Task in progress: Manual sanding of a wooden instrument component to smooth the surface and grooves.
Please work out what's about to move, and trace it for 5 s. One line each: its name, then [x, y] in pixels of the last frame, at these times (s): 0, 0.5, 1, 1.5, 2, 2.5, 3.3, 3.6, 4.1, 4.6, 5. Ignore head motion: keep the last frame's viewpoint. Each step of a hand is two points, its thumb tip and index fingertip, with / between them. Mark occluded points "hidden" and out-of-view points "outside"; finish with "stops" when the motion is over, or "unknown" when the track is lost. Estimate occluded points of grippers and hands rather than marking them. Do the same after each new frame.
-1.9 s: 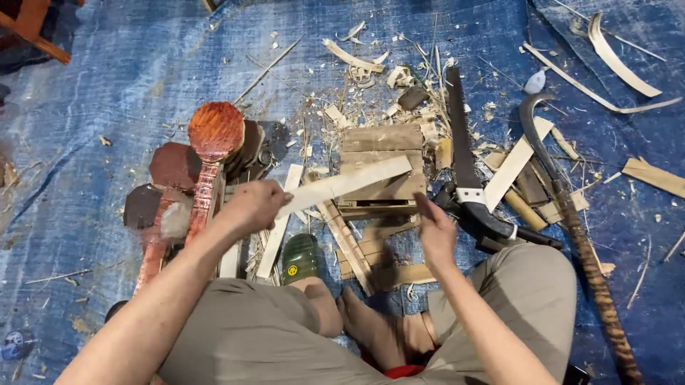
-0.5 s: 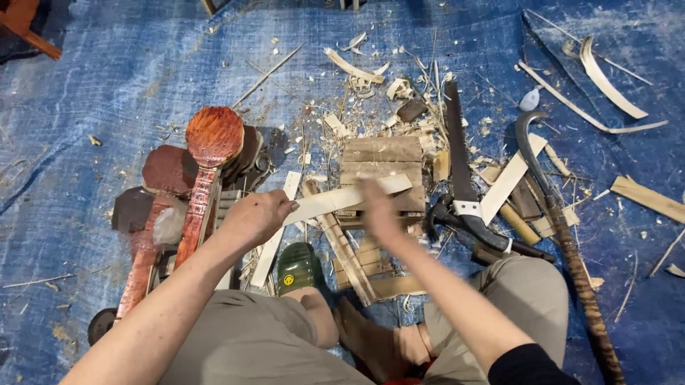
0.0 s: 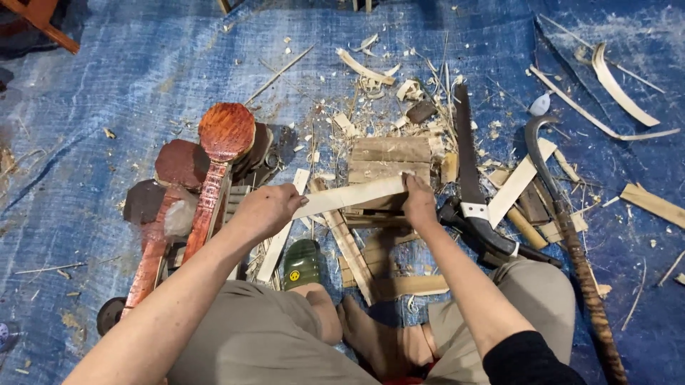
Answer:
thin pale wooden strip: [345, 197] [352, 191] [337, 192] [329, 196] [338, 195] [333, 195] [335, 194] [337, 194] [327, 196] stops
piece of brown sandpaper: [407, 178] [397, 178] [343, 184] [335, 187] [397, 180] [408, 180] [387, 177] [381, 177] [337, 186] [375, 184] [403, 182]
left hand: [301, 199]/[293, 204] [301, 188]/[297, 190] [300, 186]/[304, 189] [298, 190]/[301, 195] stops
right hand: [408, 195]/[407, 172] [394, 188]/[390, 169] [354, 203]/[341, 185] [347, 200]/[324, 177] [400, 192]/[391, 174] [413, 196]/[407, 170] [388, 184]/[383, 173] [386, 195]/[370, 175] [349, 206]/[335, 182] [380, 183]/[372, 193] [406, 195]/[397, 174]

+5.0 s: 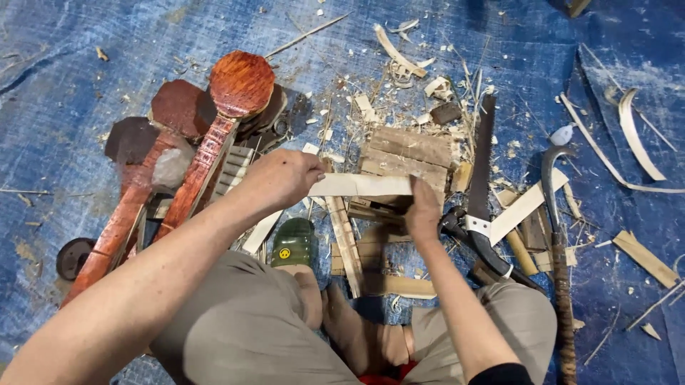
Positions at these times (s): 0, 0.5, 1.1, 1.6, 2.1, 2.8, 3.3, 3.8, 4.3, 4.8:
piece of brown sandpaper: [414, 182] [386, 179] [400, 179] [420, 179] [389, 173] [368, 185] [408, 177] [418, 179] [421, 177] [409, 169]
right hand: [414, 195]/[411, 173] [387, 192]/[373, 172] [407, 202]/[402, 174] [419, 198]/[421, 175] [387, 190]/[378, 171] [378, 209]/[368, 190] [408, 201]/[407, 177] [419, 196]/[415, 177] [419, 193]/[420, 177] [401, 176]/[405, 173]

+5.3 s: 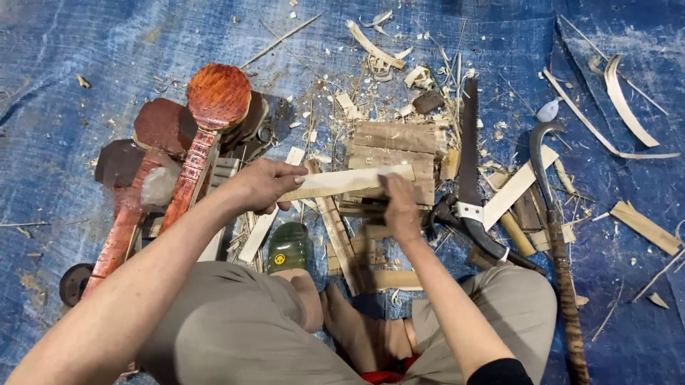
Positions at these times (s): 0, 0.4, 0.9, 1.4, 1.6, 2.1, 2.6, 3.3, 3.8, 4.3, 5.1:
thin pale wooden strip: [345, 181] [343, 182] [340, 185] [337, 183] [339, 184] [341, 182] [339, 186] [428, 148] [349, 180] [339, 157] [332, 160]
piece of brown sandpaper: [384, 175] [360, 173] [393, 175] [402, 172] [349, 173] [401, 170] [403, 175] [407, 181] [377, 202] [415, 167] [348, 155]
left hand: [297, 182]/[302, 176] [299, 182]/[303, 175] [300, 184]/[304, 177] [299, 183]/[303, 176] [300, 183]/[305, 176] [302, 182]/[307, 175] [296, 187]/[297, 190] [339, 203]/[340, 181] [352, 162]/[345, 167] [314, 147]/[316, 129] [306, 157]/[304, 140]
right hand: [387, 191]/[381, 175] [377, 197]/[362, 177] [400, 190]/[390, 176] [405, 191]/[404, 171] [360, 199]/[354, 176] [400, 186]/[393, 172] [412, 189]/[406, 175] [401, 189]/[405, 172] [386, 215]/[373, 210] [406, 187]/[411, 171] [355, 178]/[347, 160]

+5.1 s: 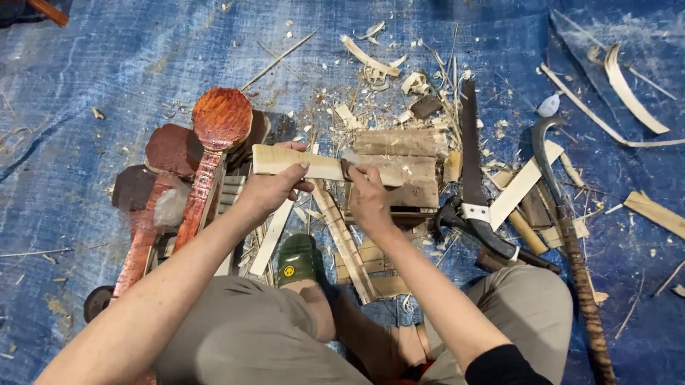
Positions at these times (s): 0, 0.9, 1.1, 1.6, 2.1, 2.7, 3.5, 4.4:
piece of brown sandpaper: [349, 163] [406, 177] [394, 178] [400, 178] [399, 178] [392, 181] [352, 170] [378, 178]
left hand: [304, 167]/[302, 151] [303, 165]/[303, 151] [309, 163]/[308, 149] [310, 164]/[308, 148] [310, 161]/[309, 147] [310, 165]/[308, 150] [310, 164]/[308, 149] [333, 176]/[327, 157]
right hand: [357, 185]/[349, 167] [409, 192]/[401, 180] [399, 195]/[394, 185] [402, 195]/[399, 177] [403, 198]/[396, 177] [398, 199]/[390, 178] [364, 189]/[355, 168] [386, 201]/[379, 172]

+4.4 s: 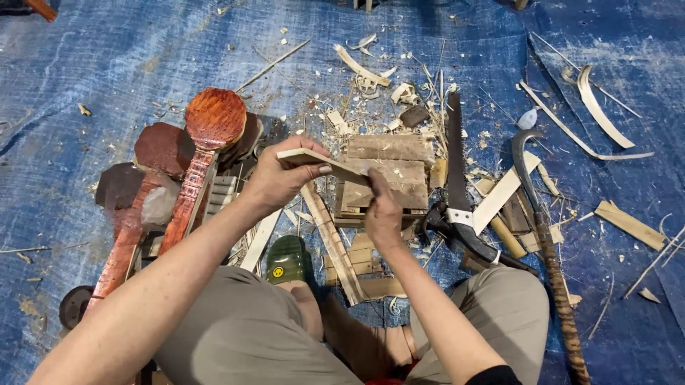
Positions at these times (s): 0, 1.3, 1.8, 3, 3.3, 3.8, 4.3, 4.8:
thin pale wooden strip: [337, 169] [328, 198] [326, 197] [334, 198] [340, 198] [309, 154] [247, 201] [247, 239]
piece of brown sandpaper: [369, 175] [391, 183] [387, 180] [368, 190] [377, 191] [404, 251] [397, 261] [402, 263]
left hand: [329, 170]/[324, 151] [302, 208]/[303, 196] [301, 210]/[305, 197] [305, 207]/[307, 191] [303, 206]/[304, 195] [273, 161]/[279, 147] [241, 246]/[249, 252] [245, 283]/[246, 285]
right hand: [377, 198]/[371, 170] [402, 197]/[391, 182] [399, 194]/[387, 182] [386, 207]/[371, 190] [379, 212]/[371, 187] [411, 262]/[402, 253] [408, 274]/[400, 264] [408, 277]/[403, 270]

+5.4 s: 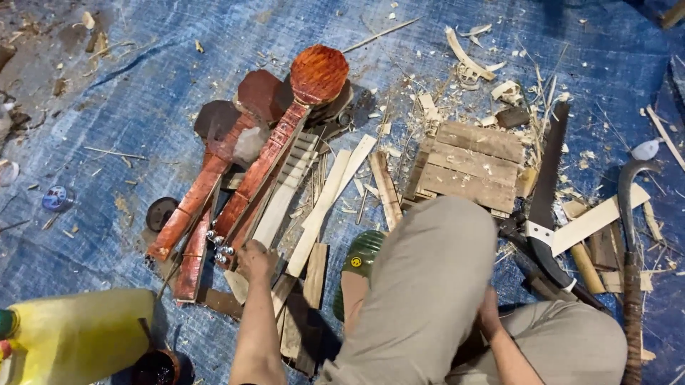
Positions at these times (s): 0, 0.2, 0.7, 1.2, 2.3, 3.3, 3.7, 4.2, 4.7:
piece of brown sandpaper: [463, 274] [463, 275] [460, 272] [463, 274] [506, 223] [422, 202] [421, 192] [463, 171] [438, 174]
grooved pale wooden fretboard: [284, 192] [285, 196] [310, 198] [458, 95] [451, 143] [502, 169] [497, 168] [488, 173] [494, 167]
left hand: [273, 250]/[262, 247] [276, 248]/[255, 247] [291, 254]/[269, 256] [335, 170]/[301, 146] [386, 185]/[359, 160] [402, 221]/[403, 179] stops
right hand: [466, 287]/[466, 276] [471, 292]/[470, 275] [464, 289]/[465, 270] [464, 280]/[464, 272] [519, 216]/[523, 213] [432, 215]/[427, 209] [427, 214]/[421, 192] [443, 205]/[445, 177] [436, 196]/[429, 187]

